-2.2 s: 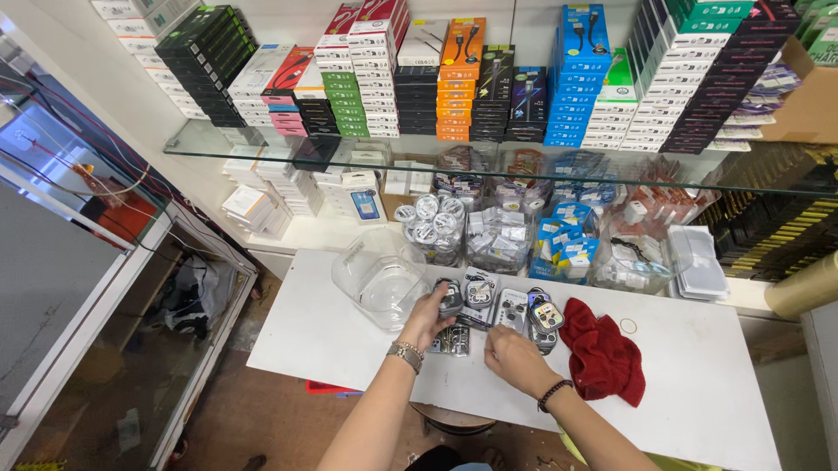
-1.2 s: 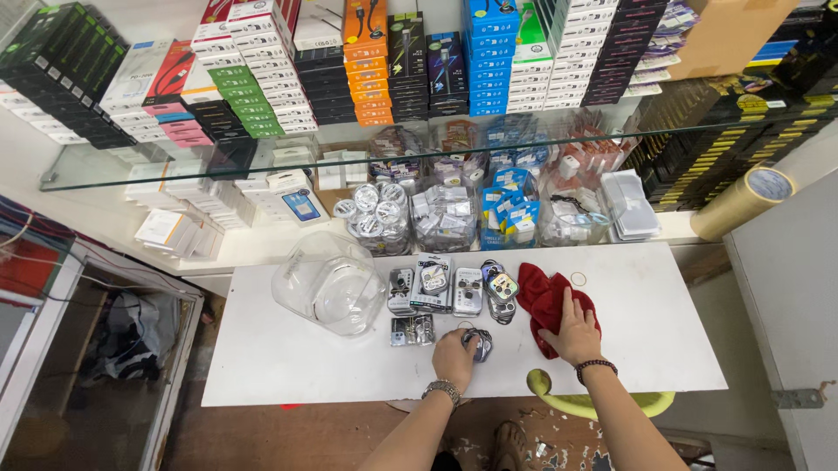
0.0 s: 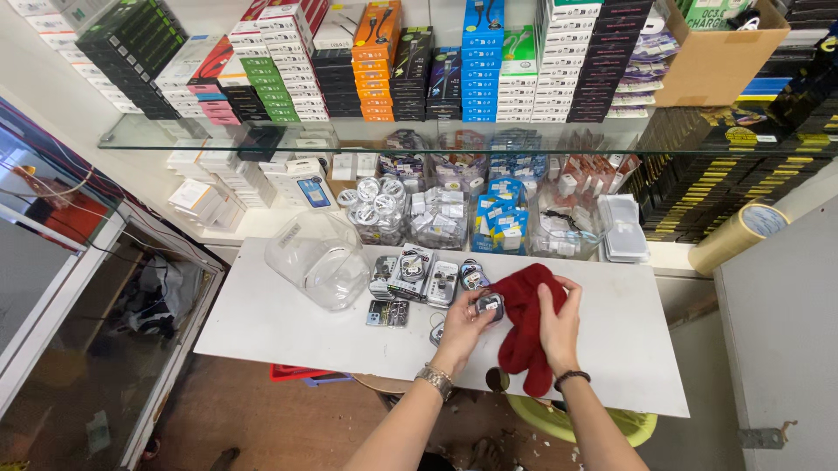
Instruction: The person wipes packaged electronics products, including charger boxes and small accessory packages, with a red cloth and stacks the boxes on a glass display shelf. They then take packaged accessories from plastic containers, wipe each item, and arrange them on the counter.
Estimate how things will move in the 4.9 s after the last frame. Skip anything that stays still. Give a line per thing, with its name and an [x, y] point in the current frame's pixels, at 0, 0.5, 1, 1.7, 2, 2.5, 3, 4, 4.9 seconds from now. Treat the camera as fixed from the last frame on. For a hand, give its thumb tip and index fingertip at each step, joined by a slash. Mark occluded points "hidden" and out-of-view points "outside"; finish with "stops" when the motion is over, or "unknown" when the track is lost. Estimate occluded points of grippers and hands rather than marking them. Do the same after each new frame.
red cloth: [528, 324] [493, 316] [520, 339] [470, 323] [484, 327] [471, 325] [484, 338] [518, 334] [518, 334]
small square lens protector case: [488, 306] [486, 301] [414, 341] stops
small square lens protector case: hidden hidden hidden hidden [469, 317] [452, 308] [455, 324] [446, 315] [416, 334]
bundle of black-edged rectangular cases: [443, 283] [443, 283] [443, 283] [443, 283] [443, 283] [443, 283] [443, 283] [462, 303] [472, 298]
left hand: [494, 314]/[492, 297] [488, 292]/[484, 287] [421, 335]/[410, 324] [454, 311]/[455, 306] [464, 317]/[466, 305] [463, 310]/[465, 300] [470, 327]/[468, 314] [445, 305]/[455, 296] [418, 332]/[410, 321]
right hand: [538, 289]/[548, 281] [500, 298]/[497, 285] [519, 304]/[519, 296] [466, 313]/[468, 300] [496, 289]/[501, 280] [478, 290]/[476, 285] [504, 293]/[486, 293] [477, 303]/[474, 300] [487, 304]/[489, 293]

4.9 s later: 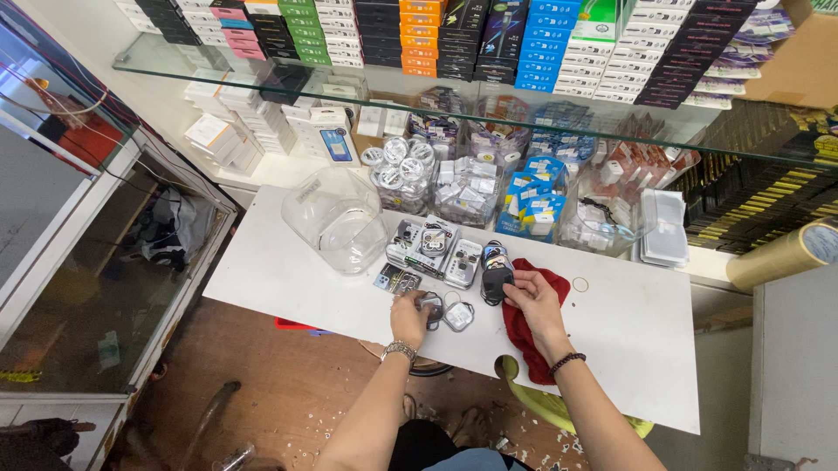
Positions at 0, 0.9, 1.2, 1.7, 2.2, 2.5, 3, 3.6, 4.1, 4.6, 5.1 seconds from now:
red cloth: [534, 321] [534, 318] [548, 308] [532, 279] [554, 305] [557, 316] [549, 313] [497, 286] [511, 300] [550, 302] [542, 325]
small square lens protector case: [429, 307] [467, 303] [485, 300] [456, 306] [428, 311] [424, 315] [424, 315] [424, 315] [424, 315] hidden hidden
small square lens protector case: hidden hidden hidden [477, 321] [477, 321] [486, 323] [485, 315] [489, 294] [493, 276] [427, 312] [422, 314]
bundle of black-edged rectangular cases: [496, 281] [496, 223] stops
left hand: [431, 304]/[424, 292] [454, 286]/[476, 280] [472, 284]/[490, 282] [520, 283]/[535, 274] [431, 304]/[433, 291] [487, 345]/[496, 307] [492, 330]/[469, 297] [484, 289]/[493, 282] [492, 272]/[493, 262] [429, 307]/[423, 287] [498, 315]/[494, 302]
right hand: [508, 287]/[511, 276] [511, 322]/[534, 281] [548, 313]/[564, 298] [531, 287]/[554, 272] [560, 290]/[570, 293] [564, 302]/[573, 304] [561, 299]/[563, 302] [497, 297]/[517, 278] [509, 283]/[512, 269] [559, 285]/[564, 277] [542, 310]/[548, 310]

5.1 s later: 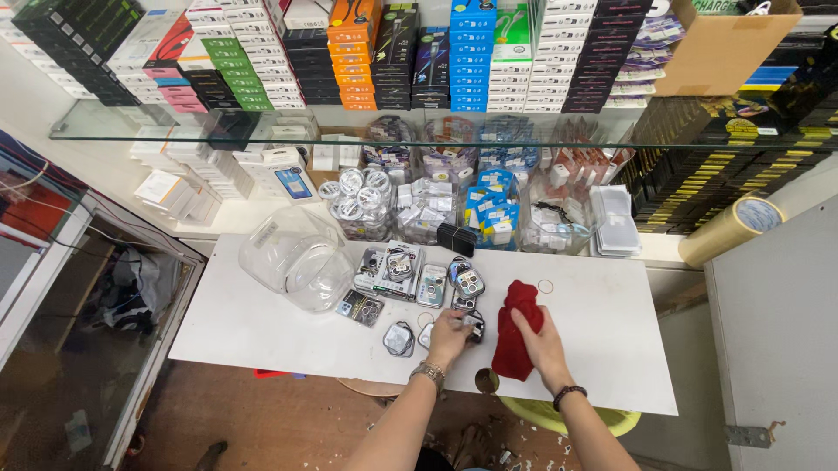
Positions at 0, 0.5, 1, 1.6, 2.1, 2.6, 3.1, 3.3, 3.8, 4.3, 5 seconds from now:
red cloth: [516, 330] [483, 302] [505, 300] [504, 312] [481, 289] [504, 304] [507, 318] stops
stack of small square lens protector cases: [428, 336] [428, 336] [428, 336] [428, 336] [428, 336] [388, 334] [381, 334] [377, 330] [390, 319] [387, 298] [403, 295]
small square lens protector case: [471, 324] [471, 296] [402, 332] [402, 332] [402, 332] hidden hidden hidden hidden hidden hidden
small square lens protector case: hidden hidden [432, 334] [446, 317] [468, 298] [406, 321] hidden hidden hidden hidden hidden
left hand: [474, 327]/[468, 314] [474, 295]/[474, 285] [394, 327]/[388, 314] [449, 321]/[443, 305] [460, 294]/[460, 284] [403, 317]/[399, 309] [403, 328]/[385, 321] [410, 337]/[398, 324] [418, 337]/[404, 303] [417, 312]/[414, 296] [426, 283]/[440, 278]
right hand: [514, 315]/[520, 314] [495, 294]/[489, 286] [513, 286]/[517, 278] [506, 296]/[509, 289] [492, 277]/[494, 266] [489, 311]/[511, 285] [407, 330]/[418, 329] [405, 337]/[410, 321] [427, 335]/[427, 306] [423, 312]/[425, 283] [441, 301]/[438, 287]

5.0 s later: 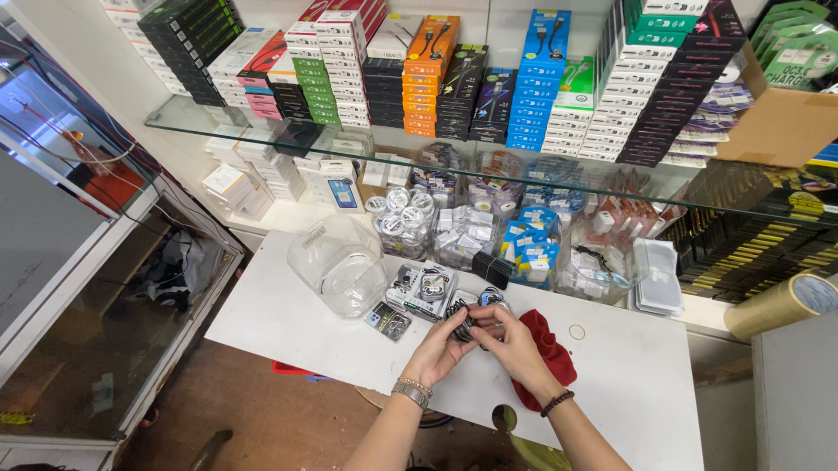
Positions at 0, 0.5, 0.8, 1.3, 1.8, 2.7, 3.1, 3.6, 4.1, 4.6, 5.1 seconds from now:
clear plastic jar: [338, 267] [338, 267] [338, 267] [338, 267] [338, 267] [338, 267] [338, 267] [338, 267] [338, 267] [358, 272] [350, 271]
stack of small square lens protector cases: [463, 323] [463, 314] [465, 315] [472, 319] [484, 331] [484, 327] [483, 325] [418, 292] [354, 262] [358, 258] [359, 267]
tan rubber band: [576, 332] [576, 332] [576, 332] [576, 332] [576, 332] [569, 340] [532, 316] hidden hidden hidden hidden
left hand: [461, 311]/[475, 308] [459, 305]/[474, 303] [463, 306]/[477, 308] [473, 314]/[481, 315] [475, 319]/[488, 316] [475, 326]/[476, 323] [472, 323]/[477, 321] [414, 296]/[425, 291] [361, 265]/[368, 255] [362, 253]/[349, 234] [356, 266]/[357, 253]
right hand: [473, 332]/[472, 317] [475, 323]/[474, 305] [474, 344]/[470, 294] [468, 346]/[468, 295] [473, 350]/[469, 309] [571, 331]/[577, 333] [529, 310]/[530, 309] [477, 266]/[463, 270] [410, 265]/[403, 267] [361, 255]/[368, 256] [364, 251]/[364, 260]

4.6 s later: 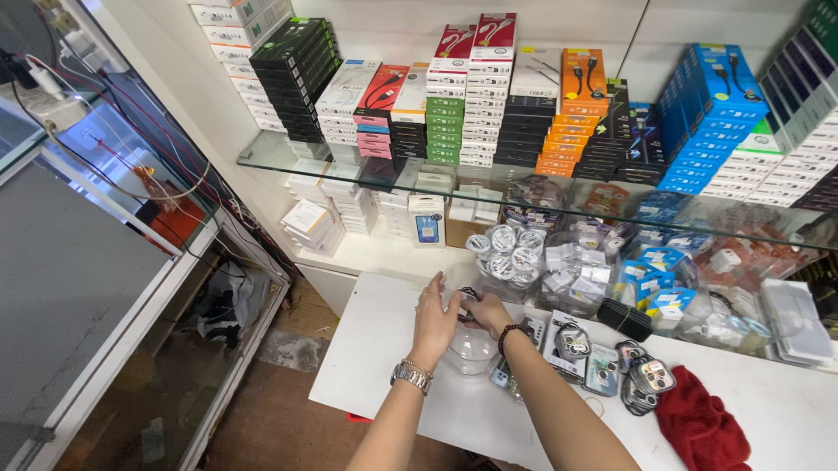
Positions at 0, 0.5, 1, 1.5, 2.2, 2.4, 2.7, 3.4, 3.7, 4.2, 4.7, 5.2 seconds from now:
red cloth: [702, 424] [702, 424] [702, 424] [702, 424] [702, 424] [702, 424] [702, 424] [702, 424] [702, 424] [702, 424] [692, 426] [715, 406]
bundle of black-edged rectangular cases: [625, 319] [625, 319] [625, 319] [622, 320] [636, 357] [622, 354] [579, 342] [572, 387] [566, 399] [572, 425] [582, 433] [582, 433]
rectangular lens protector case: hidden hidden hidden hidden hidden hidden hidden hidden hidden hidden [567, 399] [649, 398]
left hand: [458, 295]/[440, 274] [461, 313]/[459, 297] [595, 346]/[594, 340] [568, 356]/[570, 349] [593, 316]/[604, 340] [587, 309]/[590, 335] [539, 298]/[548, 309] [542, 360]/[557, 356] [547, 380]/[521, 369] [557, 411]/[538, 401] [544, 386]/[542, 379] [612, 382]/[620, 377]
right hand: [453, 296]/[456, 295] [455, 291]/[451, 300] [654, 334]/[663, 327] [604, 344]/[609, 310] [615, 347]/[622, 346] [607, 344]/[608, 349] [624, 371]/[629, 370] [625, 348]/[628, 351] [553, 398]/[543, 388] [552, 425]/[564, 406] [649, 445]/[674, 417] [655, 381]/[676, 373]

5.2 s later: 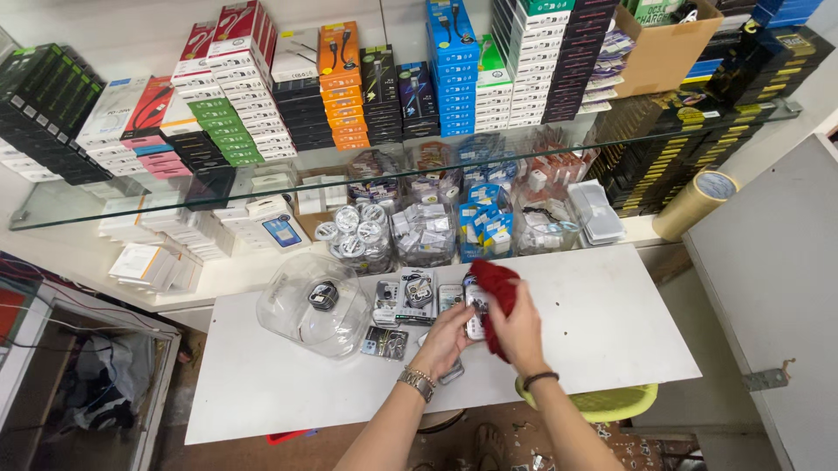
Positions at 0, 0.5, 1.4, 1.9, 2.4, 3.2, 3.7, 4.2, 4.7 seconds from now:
red cloth: [498, 298] [493, 276] [506, 295] [477, 309] [468, 315] [479, 326] [419, 320] [414, 289] [424, 291]
rectangular lens protector case: [477, 311] [480, 308] [448, 335] [380, 356] [407, 374] [366, 378] stops
rectangular lens protector case: hidden hidden hidden [439, 349] [439, 349] [440, 341] [427, 322] [412, 300] [395, 276]
left hand: [468, 309]/[478, 303] [474, 304]/[480, 297] [442, 320]/[447, 327] [378, 340]/[376, 344] [415, 357]/[413, 344] [458, 348]/[427, 350] [403, 317]/[424, 308] [420, 307]/[422, 290] [391, 278]/[378, 273]
right hand: [492, 295]/[508, 283] [498, 265]/[503, 263] [513, 276]/[516, 270] [490, 295]/[490, 290] [484, 300]/[485, 295] [496, 308]/[495, 306] [416, 331]/[429, 299] [417, 279]/[419, 263] [427, 269]/[420, 267]

